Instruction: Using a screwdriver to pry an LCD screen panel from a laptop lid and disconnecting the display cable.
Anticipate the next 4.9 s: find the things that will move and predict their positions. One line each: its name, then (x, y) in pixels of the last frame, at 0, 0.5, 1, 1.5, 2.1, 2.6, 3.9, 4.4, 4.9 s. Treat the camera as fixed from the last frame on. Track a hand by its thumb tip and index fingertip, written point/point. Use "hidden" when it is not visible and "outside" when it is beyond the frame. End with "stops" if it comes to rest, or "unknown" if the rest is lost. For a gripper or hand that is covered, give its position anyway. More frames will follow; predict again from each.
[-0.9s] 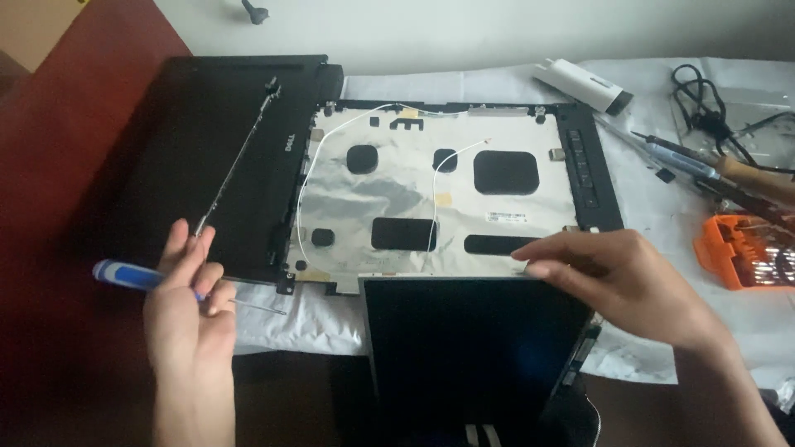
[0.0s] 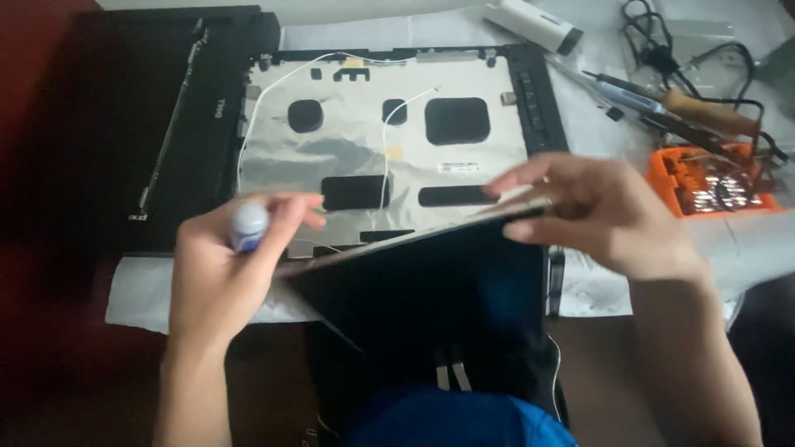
blue and white screwdriver: (248, 228) (340, 269) (337, 279) (299, 279) (398, 279) (414, 270) (398, 293) (399, 291) (414, 300)
LCD screen panel: (429, 292) (466, 287) (460, 279) (458, 297) (448, 308) (444, 308) (444, 326) (443, 330) (448, 337)
left hand: (301, 205)/(318, 214) (377, 270)/(377, 254) (370, 273)/(363, 255) (344, 262)/(352, 234) (421, 298)/(417, 301) (412, 299)/(394, 309) (408, 323)/(414, 320) (415, 312)/(418, 321) (414, 332)/(420, 331)
right hand: (514, 238)/(493, 201) (469, 191)/(430, 169) (513, 252)/(499, 232) (488, 267)/(468, 252) (463, 311)/(442, 287) (459, 310)/(431, 290) (458, 327)/(423, 308) (457, 332)/(432, 317) (453, 335)/(426, 321)

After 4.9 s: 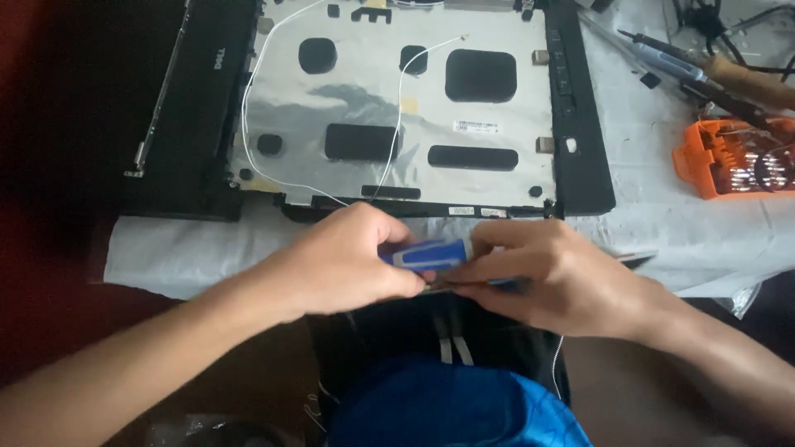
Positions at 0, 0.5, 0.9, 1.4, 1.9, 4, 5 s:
blue and white screwdriver: (422, 256) (426, 245) (419, 241) (418, 249) (417, 250) (275, 91) (288, 87)
LCD screen panel: (457, 297) (453, 295) (454, 293) (450, 295) (449, 292) outside (441, 90)
left hand: (420, 288)/(426, 290) (421, 280)/(395, 280) (415, 280)/(395, 283) (418, 285)/(408, 290) (420, 285)/(390, 283) (302, 100)/(309, 111) (313, 98)/(312, 75)
right hand: (463, 295)/(435, 278) (453, 289)/(433, 273) (450, 287)/(432, 272) (451, 288)/(426, 272) (449, 287)/(427, 271) outside (563, 35)/(562, 6)

